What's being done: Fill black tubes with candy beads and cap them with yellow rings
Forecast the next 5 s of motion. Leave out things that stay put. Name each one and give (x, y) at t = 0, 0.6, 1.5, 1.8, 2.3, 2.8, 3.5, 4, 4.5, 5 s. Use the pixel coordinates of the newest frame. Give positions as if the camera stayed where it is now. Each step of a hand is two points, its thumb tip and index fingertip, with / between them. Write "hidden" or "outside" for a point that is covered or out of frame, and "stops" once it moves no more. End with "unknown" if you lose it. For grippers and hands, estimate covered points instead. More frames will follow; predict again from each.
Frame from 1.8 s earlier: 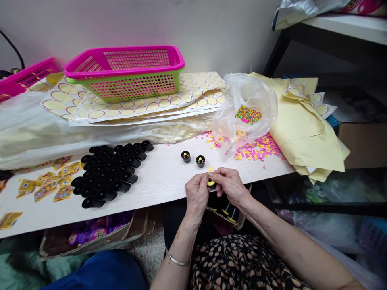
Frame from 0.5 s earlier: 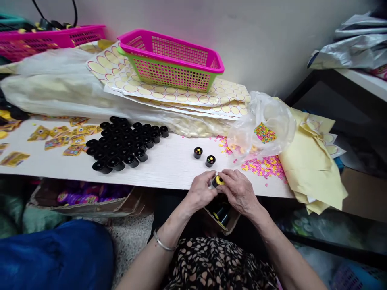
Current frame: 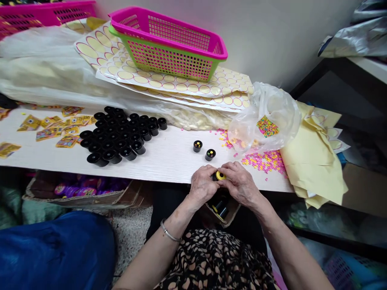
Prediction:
black tube: (215, 176) (219, 177) (220, 178) (221, 176) (233, 202) (235, 212) (231, 161) (235, 191) hidden hidden
yellow ring cap: (220, 176) (222, 173) (221, 174) (221, 173) (234, 198) (237, 209) (230, 166) (233, 195) hidden hidden
left hand: (222, 180)/(221, 175) (224, 171)/(227, 172) (223, 168)/(224, 172) (227, 178)/(226, 172) (239, 208)/(239, 198) (244, 218)/(241, 217) (218, 156)/(211, 152) (222, 157)/(214, 147) (221, 160)/(216, 151) (220, 163)/(218, 156)
right hand: (219, 179)/(214, 173) (222, 178)/(220, 169) (225, 168)/(220, 178) (227, 167)/(221, 178) (244, 199)/(228, 189) (234, 220)/(227, 199) (224, 168)/(227, 163) (228, 199)/(227, 186) (228, 210)/(224, 206) (246, 155)/(243, 159)

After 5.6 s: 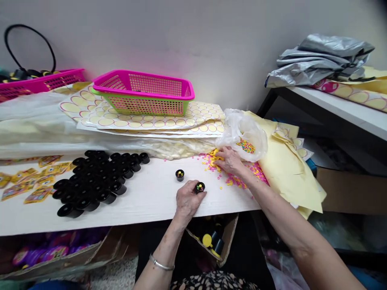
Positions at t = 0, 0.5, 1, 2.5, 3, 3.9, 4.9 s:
black tube: (200, 188) (200, 189) (199, 190) (200, 194) (198, 196) (203, 199) (205, 206)
yellow ring cap: hidden (214, 172) (213, 193) (202, 194) (200, 193) (204, 196) (205, 201)
left hand: (203, 192)/(203, 186) (203, 194)/(203, 187) (207, 198)/(202, 185) (206, 199)/(205, 192) (198, 189)/(200, 190) (204, 188)/(203, 193) (211, 209)/(204, 195)
right hand: (216, 161)/(216, 159) (215, 173)/(214, 175) (215, 198)/(213, 194) (204, 198)/(203, 192) (198, 196)/(197, 188) (202, 185)/(204, 192) (210, 202)/(212, 200)

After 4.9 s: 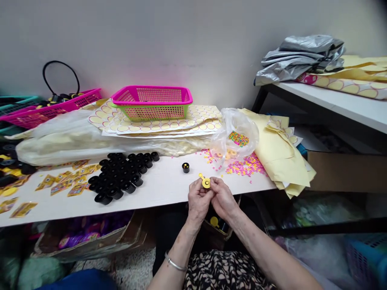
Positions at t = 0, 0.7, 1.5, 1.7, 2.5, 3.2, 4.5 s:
black tube: (206, 186) (221, 216) (224, 226) (219, 221) hidden hidden hidden
yellow ring cap: (206, 183) (221, 213) (225, 222) (220, 217) (217, 217) hidden hidden
black tube: (186, 168) (186, 168) (186, 168) (186, 168) (186, 167) (197, 175) (198, 177)
left hand: (212, 190)/(206, 180) (230, 231)/(231, 209) (234, 233)/(234, 228) (229, 232)/(227, 221) (192, 172)/(186, 163) (202, 178)/(198, 171) (200, 182)/(197, 174)
right hand: (210, 180)/(212, 181) (221, 199)/(217, 205) (225, 235)/(218, 224) (218, 228)/(213, 220) (213, 223)/(216, 217) (220, 163)/(213, 159) (210, 173)/(211, 176)

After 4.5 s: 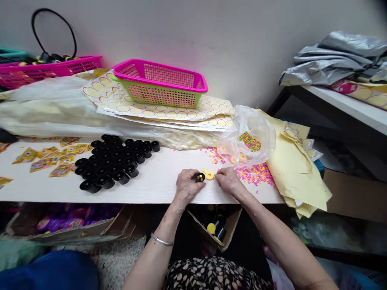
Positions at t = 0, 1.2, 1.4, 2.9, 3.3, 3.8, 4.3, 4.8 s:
black tube: (200, 177) (202, 177) (201, 181) (218, 221) (220, 228) (239, 239) (264, 248) (235, 215)
yellow ring cap: (209, 176) (203, 174) (201, 178) (218, 215) (218, 223) (228, 229) (249, 239) (229, 212)
left hand: (202, 183)/(200, 174) (201, 171)/(202, 175) (204, 170)/(204, 178) (226, 230)/(227, 219) (226, 237)/(225, 230) (230, 248)/(235, 238) (255, 262)/(255, 247) (240, 143)/(237, 144)
right hand: (215, 175)/(215, 179) (199, 180)/(201, 179) (201, 174)/(201, 175) (219, 222)/(211, 210) (218, 225)/(210, 218) (229, 245)/(218, 225) (248, 250)/(232, 225) (227, 221)/(228, 212)

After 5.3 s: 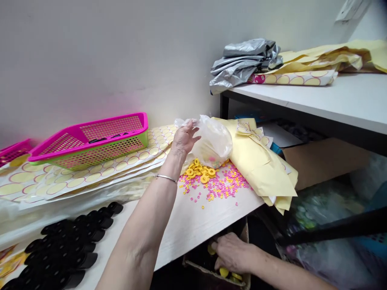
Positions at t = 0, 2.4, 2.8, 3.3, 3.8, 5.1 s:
clear plastic bag of candy beads: (207, 141) (204, 152) stops
left hand: (193, 120)/(194, 123) outside (115, 279)/(110, 277) (92, 284)/(95, 280) (96, 255)/(84, 273) (183, 216)/(179, 208)
right hand: (214, 266)/(217, 255) (255, 190)/(246, 184) (221, 142)/(217, 144) (209, 160)/(209, 162) (212, 162)/(210, 163) (204, 157)/(204, 153)

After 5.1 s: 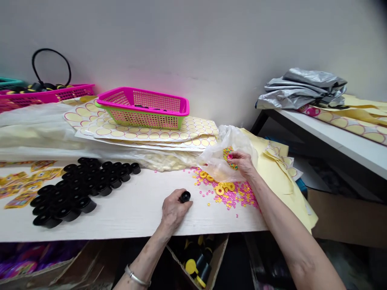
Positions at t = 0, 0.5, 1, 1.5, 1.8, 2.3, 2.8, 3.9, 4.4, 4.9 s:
small pink scoop: (230, 156) (194, 195) (192, 192) (234, 160) (233, 160) (231, 158) (184, 181) hidden (227, 160) (209, 157)
black tube: (135, 168) (135, 168) (135, 168) (135, 168) (135, 168) (136, 163) (174, 190) stops
black tube: hidden hidden hidden hidden hidden hidden hidden hidden (128, 169) (164, 177)
left hand: (190, 201)/(189, 192) (192, 205)/(193, 199) (191, 205)/(191, 201) (153, 186)/(151, 182) (139, 172)/(134, 168) (142, 166)/(140, 162) (177, 196)/(179, 187) (132, 175)/(131, 172) (131, 171)/(133, 168) (167, 179)/(164, 162)
right hand: (228, 159)/(228, 156) (194, 198)/(190, 199) (194, 196)/(193, 199) (235, 162)/(233, 162) (229, 167)/(228, 168) (227, 160)/(229, 159) (184, 186)/(183, 184) (229, 166)/(227, 166) (227, 166)/(224, 164) (205, 163)/(206, 158)

